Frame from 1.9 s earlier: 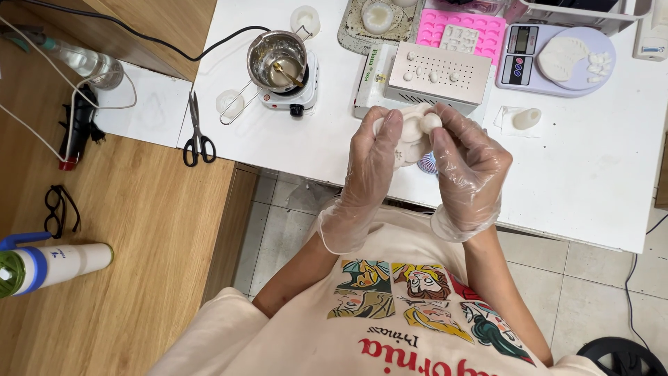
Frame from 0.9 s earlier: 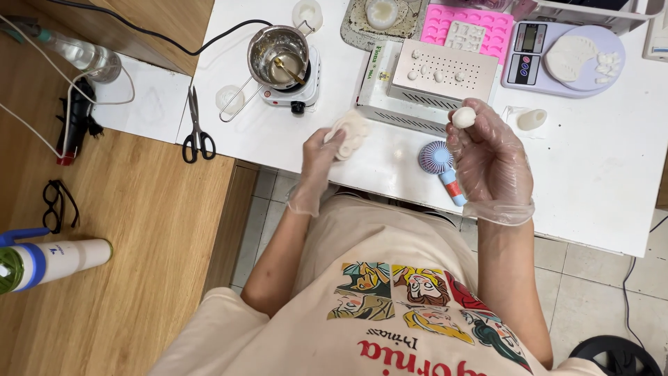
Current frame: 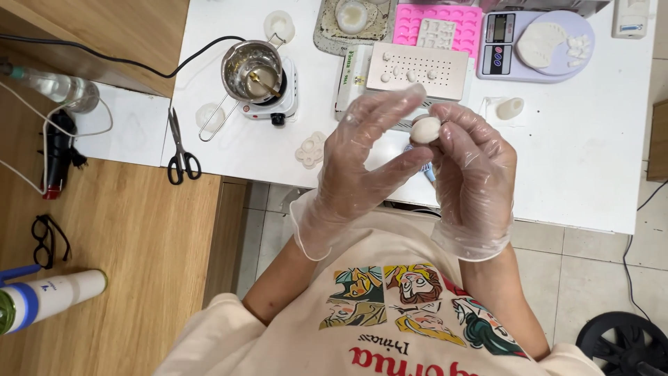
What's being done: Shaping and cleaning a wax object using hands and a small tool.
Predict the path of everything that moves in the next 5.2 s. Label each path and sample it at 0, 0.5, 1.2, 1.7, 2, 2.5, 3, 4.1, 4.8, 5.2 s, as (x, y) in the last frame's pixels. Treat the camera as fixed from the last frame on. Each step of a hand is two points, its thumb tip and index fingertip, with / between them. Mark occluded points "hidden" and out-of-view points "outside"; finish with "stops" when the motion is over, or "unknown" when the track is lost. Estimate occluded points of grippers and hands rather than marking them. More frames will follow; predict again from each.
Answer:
white oval wax piece: (425, 129) (435, 128) (449, 129) (434, 155) (429, 164) (418, 156) (415, 156) (356, 136) (329, 121) (320, 123)
left hand: (433, 158)/(408, 101) (431, 152)/(427, 123) (448, 147)/(441, 122) (424, 166)/(431, 143) (412, 167)/(424, 160) (403, 156)/(415, 148) (401, 151)/(418, 147) (355, 138)/(367, 125) (320, 123)/(328, 108) (309, 117)/(319, 114)
right hand: (450, 127)/(438, 108) (466, 140)/(453, 117) (470, 141)/(465, 123) (434, 179)/(448, 140) (423, 183)/(430, 154) (415, 172)/(423, 141) (412, 172)/(419, 143) (536, 136)/(543, 124) (503, 32)/(503, 19) (463, 5)/(464, 2)

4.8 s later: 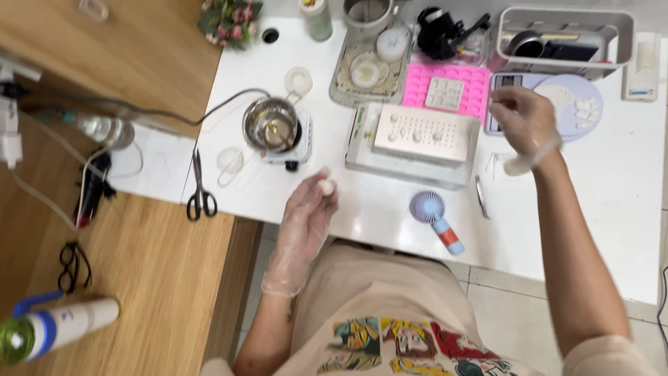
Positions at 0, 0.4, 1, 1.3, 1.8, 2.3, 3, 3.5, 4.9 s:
white oval wax piece: (327, 187) (319, 183) (320, 180) (317, 181) (316, 181) (315, 179) (315, 161) (334, 154) (321, 165)
orange-handled sculpting tool with white tips: hidden hidden hidden hidden hidden (459, 70) (479, 39) (409, 135) (351, 181)
left hand: (318, 189)/(326, 174) (309, 179)/(319, 174) (310, 176)/(320, 172) (307, 177)/(316, 174) (307, 177)/(317, 172) (307, 177)/(316, 171) (301, 160)/(311, 154) (322, 161)/(329, 142) (309, 173)/(316, 154)
right hand: (495, 106)/(495, 94) (460, 68)/(462, 64) (451, 78)/(455, 74) (446, 73)/(457, 73) (443, 65)/(458, 60) (473, 70)/(474, 70) (508, 37)/(511, 35) (419, 131)/(407, 131) (337, 186)/(338, 175)

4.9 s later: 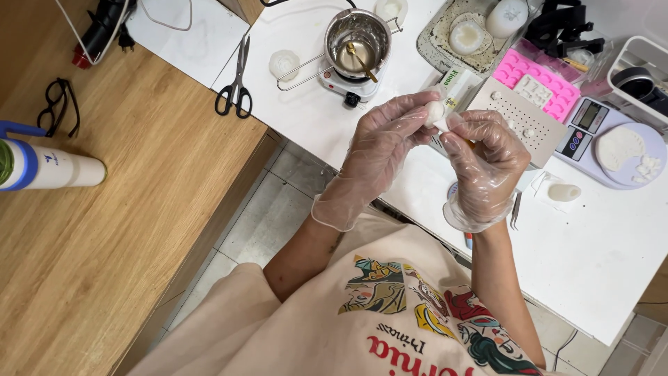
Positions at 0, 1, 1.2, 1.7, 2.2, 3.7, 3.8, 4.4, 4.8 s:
white oval wax piece: (434, 111) (448, 120) stops
orange-handled sculpting tool with white tips: (464, 140) (468, 143) (472, 140) (478, 142) (476, 141) (473, 144) (473, 144) (481, 145) (484, 141)
left hand: (419, 113)/(433, 97) (432, 119)/(443, 105) (436, 120)/(447, 106) (438, 120)/(448, 102) (436, 121)/(451, 107) (440, 123)/(455, 108) stops
right hand: (444, 139)/(454, 128) (462, 123)/(459, 109) (461, 126)/(460, 110) (487, 124)/(476, 112) (481, 130)/(470, 144) (471, 137)/(467, 154) (471, 138)/(466, 152) (467, 139)/(464, 145) (469, 133)/(465, 136)

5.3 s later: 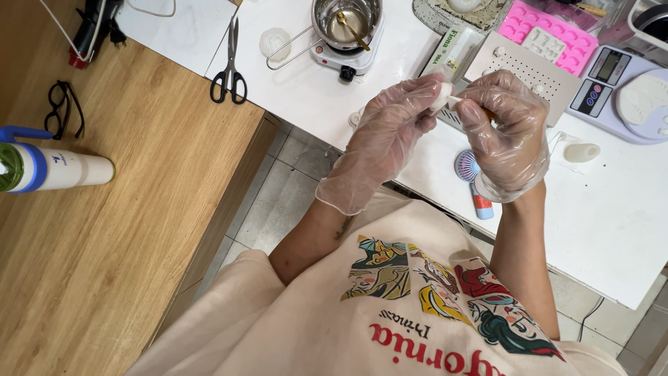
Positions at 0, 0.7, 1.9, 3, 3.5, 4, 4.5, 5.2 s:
white oval wax piece: (441, 95) (440, 85) (447, 83) (448, 84) (451, 91) (417, 68) (382, 13) outside
orange-handled sculpting tool with white tips: (481, 111) (474, 110) (478, 99) (469, 96) (474, 90) (464, 104) (454, 115) (463, 136)
left hand: (429, 91)/(439, 79) (424, 85)/(433, 71) (434, 89)/(442, 65) (432, 87)/(444, 71) (435, 90)/(449, 71) (403, 69)/(418, 50) (370, 20)/outside outside
right hand: (459, 105)/(459, 107) (451, 112)/(455, 101) (473, 102)/(475, 86) (463, 100)/(475, 91) (477, 93)/(481, 85) (423, 122)/(412, 103) (447, 119)/(443, 112) (451, 136)/(444, 127)

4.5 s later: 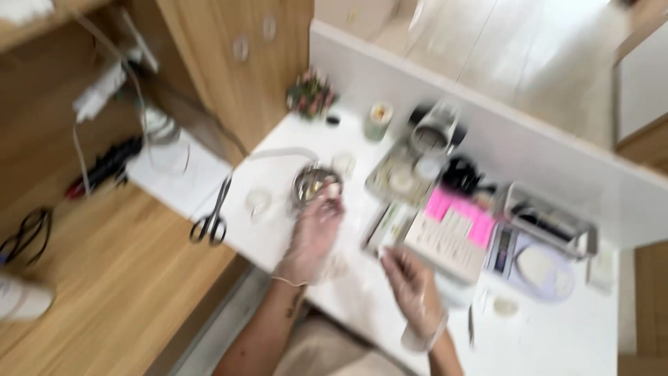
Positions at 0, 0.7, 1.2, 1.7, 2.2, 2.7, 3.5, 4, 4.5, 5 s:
white oval wax piece: (333, 190) (310, 165) (317, 177) (343, 189) (408, 251) (417, 255) (423, 255) stops
orange-handled sculpting tool with white tips: (388, 259) (399, 275) (398, 272) (402, 256) (436, 275) (447, 271) (437, 274) stops
left hand: (325, 194)/(330, 180) (316, 172)/(314, 161) (316, 182)/(323, 165) (343, 193)/(349, 183) (398, 247)/(404, 244) (409, 252)/(413, 230) (410, 254)/(419, 241) stops
right hand: (383, 261)/(381, 257) (390, 275)/(385, 268) (389, 271)/(384, 267) (397, 261)/(390, 259) (409, 268)/(419, 245) (434, 269)/(433, 243) (431, 276)/(439, 258) (432, 276)/(439, 258) stops

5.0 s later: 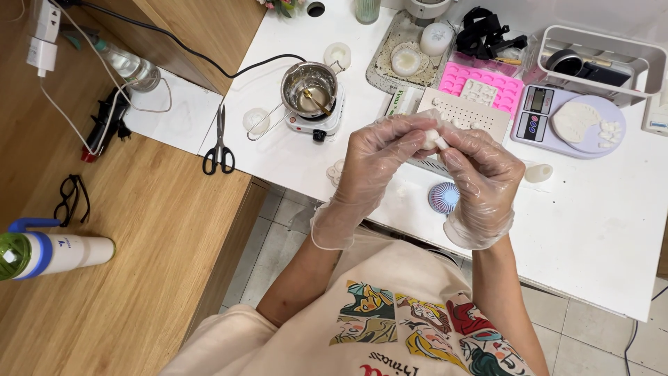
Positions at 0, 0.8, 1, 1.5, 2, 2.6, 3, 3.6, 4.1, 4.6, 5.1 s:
orange-handled sculpting tool with white tips: (448, 151) (442, 152) (442, 149) (441, 150) (443, 147) (442, 147) (443, 147) (443, 145) (441, 144) (436, 144) (431, 142)
left hand: (419, 136)/(431, 122) (406, 128)/(418, 115) (415, 133)/(422, 112) (415, 133)/(423, 113) (415, 134)/(425, 114) (414, 134)/(424, 113) (416, 134)/(427, 114) (417, 135)/(427, 112) (419, 137)/(427, 116) (416, 141)/(427, 118) (412, 143)/(422, 119)
right hand: (442, 155)/(447, 132) (436, 156)/(442, 133) (436, 153)/(442, 131) (436, 155)/(443, 132) (438, 152)/(446, 128) (437, 150)/(444, 128) (439, 150)/(446, 128) (440, 148)/(445, 126) (437, 147)/(442, 125) (434, 150)/(438, 130) (431, 146)/(432, 129)

